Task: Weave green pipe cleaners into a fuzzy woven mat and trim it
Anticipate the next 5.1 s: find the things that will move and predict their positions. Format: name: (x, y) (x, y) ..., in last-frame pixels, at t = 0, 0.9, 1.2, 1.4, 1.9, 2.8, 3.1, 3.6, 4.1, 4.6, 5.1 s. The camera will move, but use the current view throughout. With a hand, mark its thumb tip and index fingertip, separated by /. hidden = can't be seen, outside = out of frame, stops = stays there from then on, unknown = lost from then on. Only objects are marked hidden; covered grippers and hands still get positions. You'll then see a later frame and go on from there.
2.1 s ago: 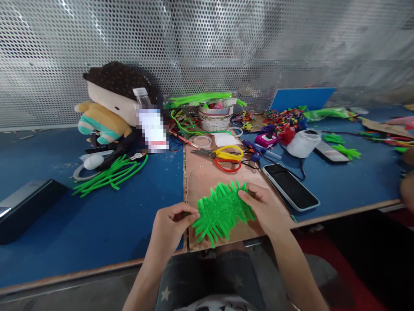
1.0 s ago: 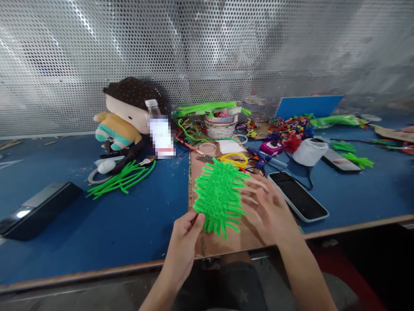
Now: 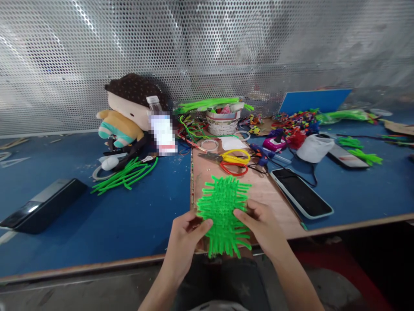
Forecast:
green woven pipe cleaner mat: (224, 215) (225, 224) (224, 231) (225, 232) (224, 232) (224, 233) (223, 236) (229, 244) (227, 247) stops
left hand: (215, 220)/(214, 216) (213, 216)/(209, 213) (207, 204)/(205, 202) (209, 206)/(209, 203) (208, 207)/(208, 202) (207, 209)/(206, 211) (205, 204)/(204, 208) (212, 221)/(214, 204) (214, 222)/(216, 211) (207, 222)/(213, 214) (207, 232)/(213, 226)
right hand: (232, 209)/(242, 218) (226, 216)/(229, 218) (225, 221)/(228, 225) (227, 223)/(236, 231) (226, 224)/(232, 230) (225, 226)/(225, 228) (223, 227)/(222, 221) (232, 218)/(236, 209) (226, 217)/(222, 211) (229, 207)/(227, 210) (226, 207)/(227, 210)

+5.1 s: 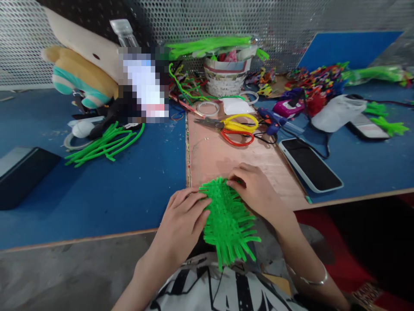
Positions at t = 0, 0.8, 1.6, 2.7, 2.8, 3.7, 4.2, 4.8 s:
green woven pipe cleaner mat: (227, 221) (228, 222) (229, 221) (219, 207) (218, 202) (220, 182) (221, 178) (224, 199)
left hand: (207, 208)/(213, 201) (213, 208)/(225, 197) (215, 207)/(227, 197) (201, 187)/(195, 174) (197, 184)/(187, 170) (206, 189)/(199, 173) (201, 187)/(190, 175) (220, 198)/(220, 194)
right hand: (228, 181)/(229, 185) (226, 177)/(223, 182) (232, 175)/(228, 178) (244, 190)/(245, 185) (251, 188)/(250, 178) (243, 180)/(244, 177) (242, 178)/(248, 172) (230, 176)/(225, 156)

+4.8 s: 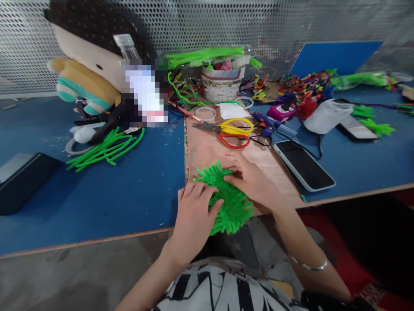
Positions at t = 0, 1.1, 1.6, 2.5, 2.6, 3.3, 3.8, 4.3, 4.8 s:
left hand: (218, 199)/(218, 195) (219, 193)/(219, 195) (220, 194)/(216, 197) (219, 192)/(217, 195) (220, 192)/(217, 196) (218, 192)/(215, 192) (219, 193)/(214, 192) (220, 193)/(213, 194) (215, 196)/(210, 191)
right hand: (228, 177)/(222, 157) (231, 189)/(227, 190) (229, 189)/(229, 189) (229, 189)/(228, 185) (228, 189)/(229, 185) (232, 186)/(222, 186) (228, 187)/(225, 184) (226, 189)/(228, 185) (226, 188)/(229, 183)

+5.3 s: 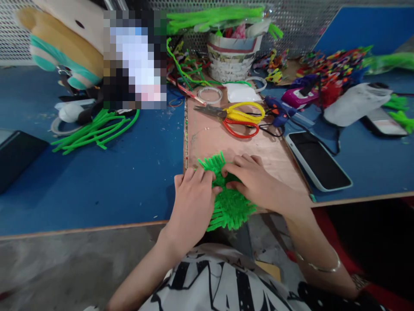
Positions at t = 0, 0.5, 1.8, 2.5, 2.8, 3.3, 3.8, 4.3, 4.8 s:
left hand: (216, 186)/(214, 184) (215, 186)/(215, 183) (214, 185)/(212, 182) (215, 187)/(210, 184) (217, 187)/(210, 184) (216, 186)/(211, 176) stops
right hand: (230, 180)/(224, 179) (231, 180)/(220, 179) (231, 181)/(220, 180) (228, 181)/(223, 177) (227, 181)/(227, 174) (226, 180)/(226, 170) (226, 179)/(220, 176) (225, 182)/(219, 177) (225, 179)/(220, 173)

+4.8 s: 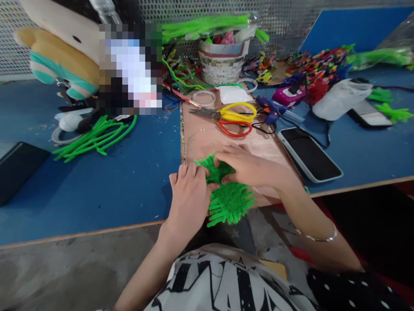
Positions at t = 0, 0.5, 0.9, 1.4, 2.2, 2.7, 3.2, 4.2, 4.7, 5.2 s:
left hand: (212, 182)/(208, 177) (213, 182)/(210, 173) (214, 183)/(212, 172) (207, 183)/(218, 178) (208, 184)/(218, 179) (208, 180)/(205, 172) (208, 179)/(205, 170) (207, 178)/(208, 173) stops
right hand: (222, 176)/(217, 170) (224, 179)/(224, 177) (233, 168)/(229, 165) (231, 168)/(227, 170) (228, 172)/(224, 175) (228, 171)/(218, 171) (227, 170)/(220, 166) (229, 174)/(212, 170) (231, 171)/(218, 170) (228, 169)/(220, 167)

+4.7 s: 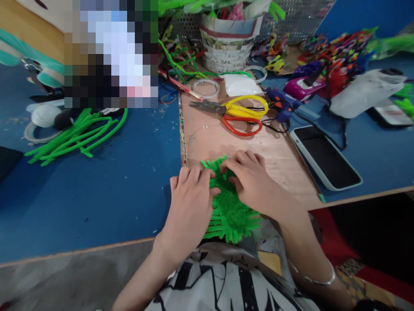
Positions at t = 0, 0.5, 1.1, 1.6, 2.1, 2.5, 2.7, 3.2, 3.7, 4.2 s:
left hand: (212, 186)/(213, 181) (214, 185)/(214, 179) (214, 186)/(212, 177) (213, 186)/(210, 174) (211, 185)/(208, 171) (212, 186)/(208, 176) (212, 186)/(208, 180) (212, 185)/(212, 174) stops
right hand: (238, 177)/(224, 175) (235, 176)/(226, 173) (234, 175)/(232, 174) (237, 177)/(217, 171) (238, 179)/(216, 167) (233, 177)/(218, 171) (234, 178)/(218, 172) (235, 176)/(221, 171) (234, 175)/(226, 171) (232, 176)/(231, 172)

